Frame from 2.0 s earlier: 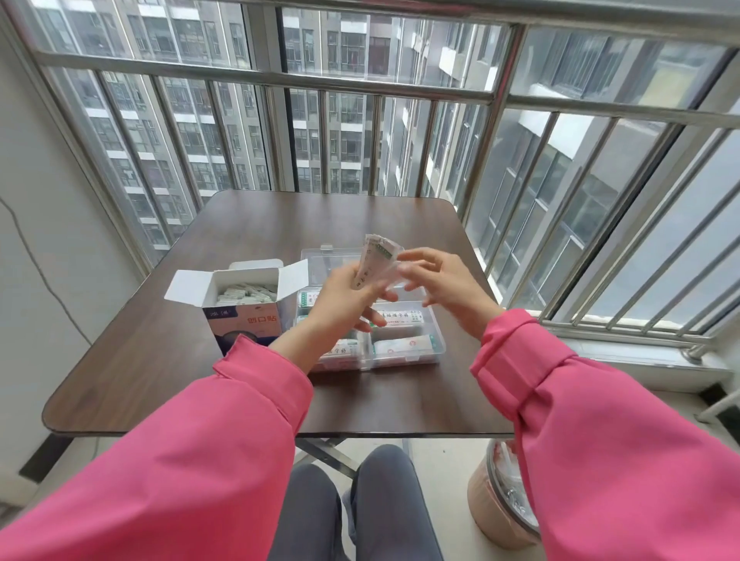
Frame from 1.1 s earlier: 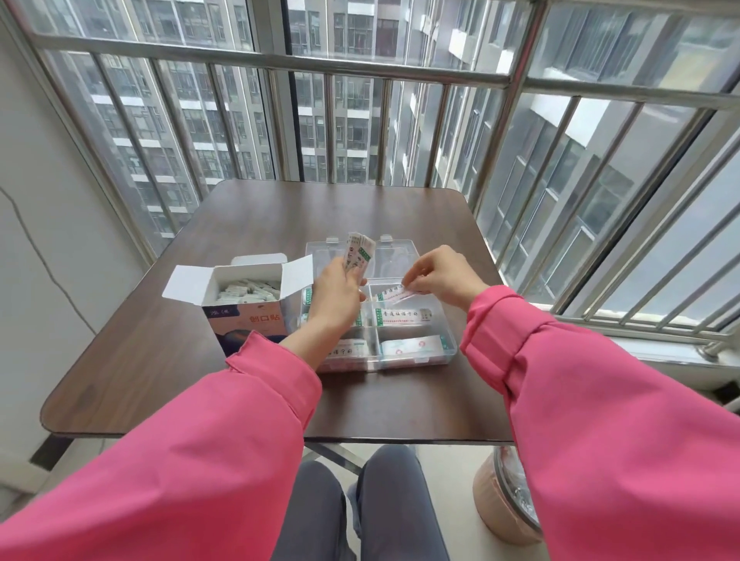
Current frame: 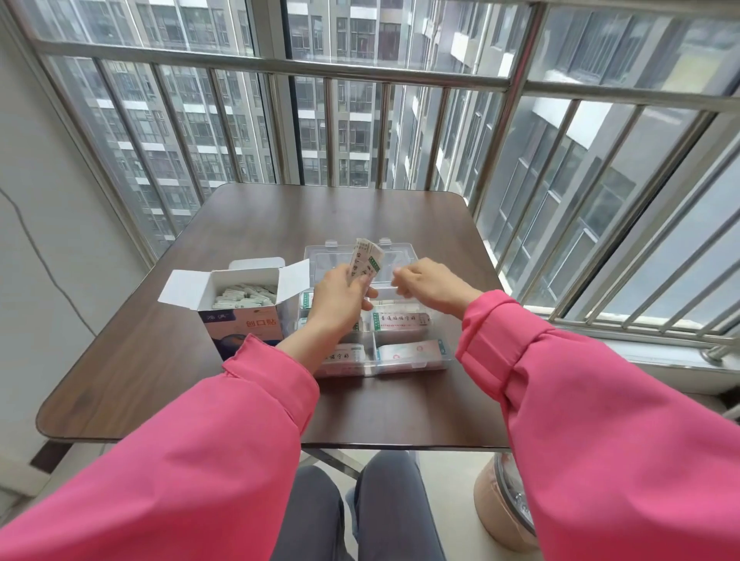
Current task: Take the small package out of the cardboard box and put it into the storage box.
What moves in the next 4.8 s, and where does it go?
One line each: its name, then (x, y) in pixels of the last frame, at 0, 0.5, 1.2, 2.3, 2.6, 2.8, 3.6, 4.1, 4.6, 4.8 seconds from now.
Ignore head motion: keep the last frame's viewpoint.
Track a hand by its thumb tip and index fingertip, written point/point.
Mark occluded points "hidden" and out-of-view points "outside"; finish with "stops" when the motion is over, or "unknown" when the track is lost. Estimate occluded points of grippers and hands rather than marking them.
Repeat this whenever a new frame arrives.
white and green bandage packet: hidden (391, 292) (390, 294) (392, 301) (389, 306) (389, 306) (392, 306) (406, 308) stops
left hand: (364, 271)/(369, 271) (379, 273)/(394, 285) (396, 280)/(386, 270) (356, 261)/(355, 268) (356, 261)/(354, 270) (358, 261)/(356, 270) (359, 260)/(357, 267) (393, 264)/(398, 270) (391, 273)/(390, 269) (400, 270)/(404, 276)
right hand: (392, 268)/(393, 290) (393, 280)/(402, 257) (398, 273)/(415, 276) (400, 293)/(413, 286) (400, 290)/(411, 283) (396, 285)/(411, 285) (391, 287)/(378, 295) (389, 270)/(391, 265) (398, 277)/(403, 263) (401, 275)/(403, 263)

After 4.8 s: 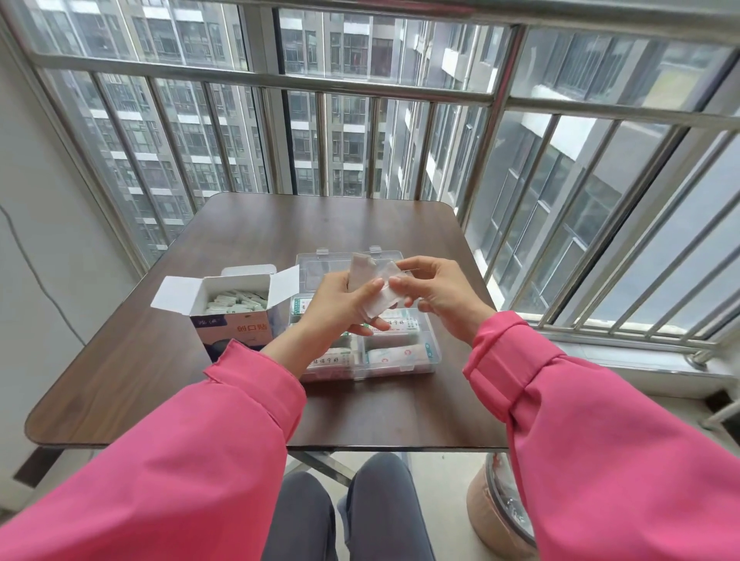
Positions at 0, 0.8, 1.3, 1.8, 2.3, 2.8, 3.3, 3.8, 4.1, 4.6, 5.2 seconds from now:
bunch of white and green bandage packets: (362, 273) (358, 264) (350, 267) (355, 268) (354, 264) (371, 273) (346, 262) (352, 264) (352, 264) (368, 273) (354, 260)
white and green bandage packet: (385, 294) (395, 291) (388, 299) (381, 309) (381, 310) (388, 309) (388, 309) hidden hidden hidden hidden
white and green bandage packet: hidden hidden hidden hidden hidden hidden (385, 262) (382, 305) (379, 311) (390, 311) hidden
left hand: (386, 276)/(390, 281) (371, 285)/(369, 285) (342, 279)/(351, 280) (346, 284)/(359, 283) (349, 279)/(358, 278) (371, 271)/(386, 282) (353, 263)/(359, 267) (350, 262)/(363, 278) (350, 262)/(361, 279) (383, 275)/(390, 281) (346, 253)/(368, 276)
right hand: (388, 281)/(390, 270) (400, 295)/(399, 277) (399, 295)/(395, 290) (392, 303)/(385, 300) (398, 292)/(403, 302) (381, 271)/(382, 269) (407, 254)/(403, 259) (396, 300)/(388, 296) (392, 297)/(385, 302) (380, 276)/(378, 273) (397, 289)/(400, 289)

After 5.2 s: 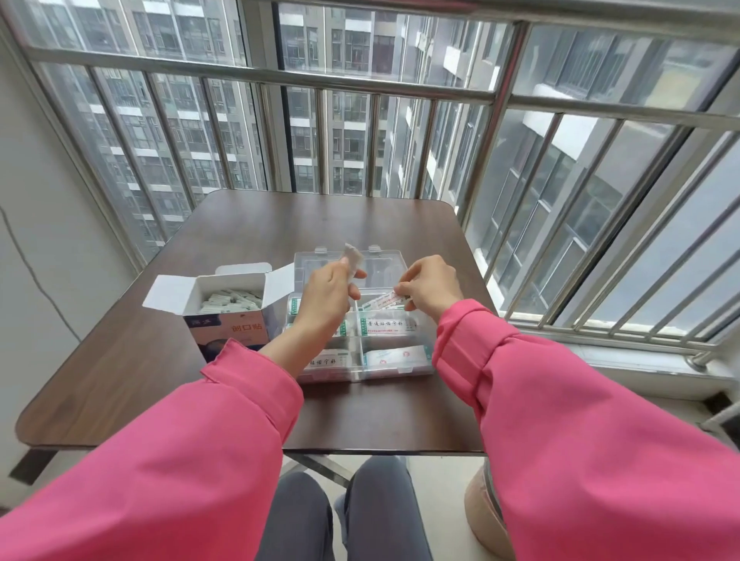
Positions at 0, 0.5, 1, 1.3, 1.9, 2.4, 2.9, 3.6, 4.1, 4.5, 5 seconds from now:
open pink and navy cardboard box: (227, 316) (227, 316) (227, 316) (227, 316) (227, 316) (227, 316) (227, 316) (225, 344) (229, 343) (239, 331) (229, 318)
bunch of white and green bandage packets: (351, 260) (372, 278) (383, 287) (388, 301) (388, 311) (385, 311) hidden hidden hidden hidden hidden
bunch of white and green bandage packets: hidden hidden hidden hidden hidden hidden hidden hidden (230, 343) (256, 297) (305, 305)
left hand: (343, 253)/(366, 276) (360, 280)/(374, 269) (364, 281)/(373, 276) (366, 294)/(378, 293) (367, 292)/(370, 295) (365, 285)/(372, 271) (236, 337)/(213, 255) (199, 380)/(206, 306) (196, 378)/(209, 308) (214, 347)/(212, 267) (299, 300)/(317, 310)
right hand: (396, 290)/(398, 290) (394, 284)/(390, 284) (400, 287)/(397, 281) (403, 296)/(396, 294) (407, 296)/(399, 293) (394, 286)/(385, 289) (263, 315)/(264, 282) (225, 345)/(231, 329) (226, 326)/(232, 323) (283, 284)/(279, 279) (326, 295)/(324, 274)

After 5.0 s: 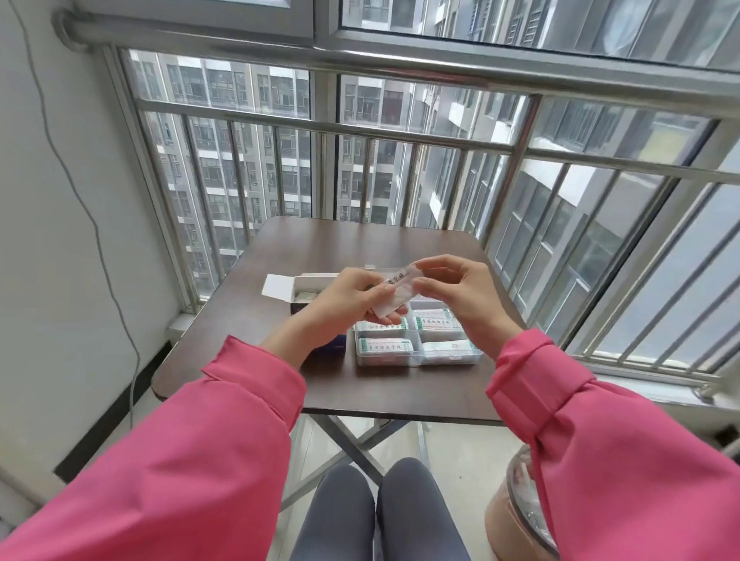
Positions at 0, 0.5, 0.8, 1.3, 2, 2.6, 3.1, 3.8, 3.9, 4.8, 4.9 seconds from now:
bunch of white and green bandage packets: (395, 291) (413, 278) (405, 283) (422, 285) (420, 272) (416, 270) (431, 281) (429, 285) (430, 285) (441, 286) (440, 287)
white and green bandage packet: hidden (431, 290) (435, 296) (438, 300) (430, 304) (426, 314) (445, 308) hidden hidden hidden hidden
left hand: (393, 287)/(403, 295) (422, 295)/(421, 286) (419, 302)/(413, 296) (428, 293)/(426, 291) (413, 279)/(415, 287) (406, 277)/(416, 283) (429, 278)/(437, 284) (431, 287)/(427, 277) (433, 287)/(428, 278) (436, 285)/(434, 279) (430, 288)/(431, 279)
right hand: (412, 284)/(412, 269) (433, 289)/(438, 285) (447, 279)/(455, 278) (449, 288)/(455, 283) (445, 300)/(440, 295) (435, 305)/(427, 303) (436, 281)/(440, 276) (441, 288)/(443, 274) (442, 288)/(444, 274) (448, 282)/(448, 280) (452, 282)/(451, 280)

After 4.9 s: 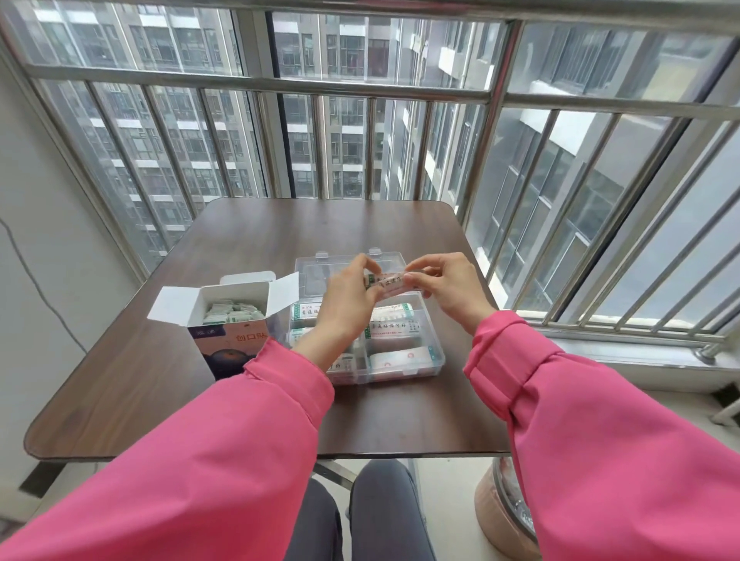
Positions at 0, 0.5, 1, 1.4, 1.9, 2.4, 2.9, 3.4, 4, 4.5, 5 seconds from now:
open pink and navy cardboard box: (231, 325) (231, 325) (231, 325) (231, 325) (231, 325) (231, 325) (236, 345) (232, 354) (235, 355) (238, 346) (233, 329)
bunch of white and green bandage packets: (390, 283) (387, 303) (387, 309) (390, 311) (392, 313) hidden hidden hidden hidden hidden hidden
bunch of white and green bandage packets: hidden hidden hidden hidden hidden hidden hidden hidden hidden (236, 336) (252, 294)
left hand: (378, 286)/(378, 274) (372, 296)/(367, 292) (370, 296)/(365, 292) (371, 297)/(367, 293) (372, 275)/(375, 267) (240, 347)/(225, 269) (235, 366)/(222, 304) (219, 393)/(225, 319) (216, 391)/(226, 319) (228, 371)/(222, 307) (225, 331)/(219, 261)
right hand: (404, 277)/(403, 274) (398, 298)/(399, 297) (405, 292)/(408, 285) (410, 295)/(406, 292) (395, 281)/(388, 276) (270, 324)/(275, 288) (252, 339)/(255, 326) (238, 347)/(242, 340) (243, 338)/(247, 331) (244, 312)/(254, 312) (288, 287)/(281, 292)

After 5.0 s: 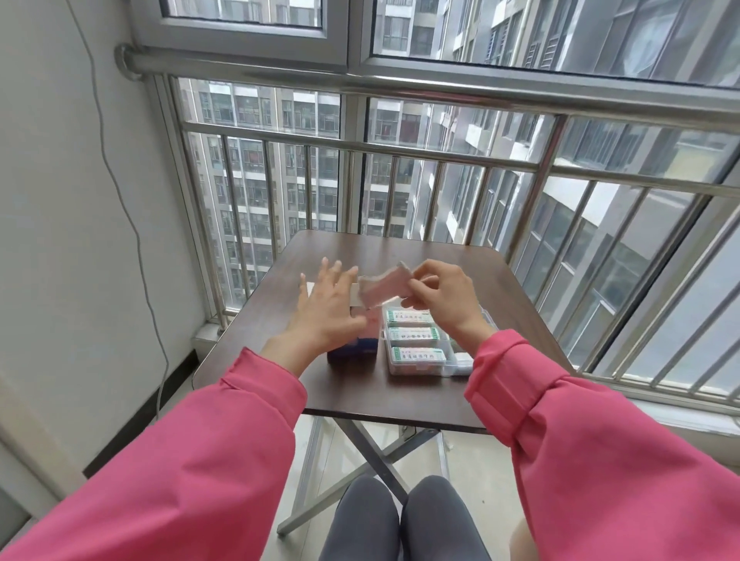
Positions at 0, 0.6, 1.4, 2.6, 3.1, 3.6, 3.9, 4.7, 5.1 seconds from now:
bunch of white and green bandage packets: (385, 286) (421, 309) (453, 311) (485, 309) (473, 299) (463, 316) stops
left hand: (357, 313)/(354, 263) (424, 315)/(427, 314) (452, 323)/(448, 314) (469, 311)/(470, 302) (457, 300)/(464, 293) (446, 307)/(448, 307) (450, 305)/(443, 304) (436, 309)/(438, 313) (439, 304)/(444, 300)
right hand: (411, 283)/(407, 285) (432, 309)/(438, 305) (456, 304)/(471, 304) (491, 316)/(495, 293) (484, 302)/(483, 297) (470, 317)/(468, 314) (473, 312)/(467, 311) (488, 316)/(470, 322) (491, 307)/(471, 312)

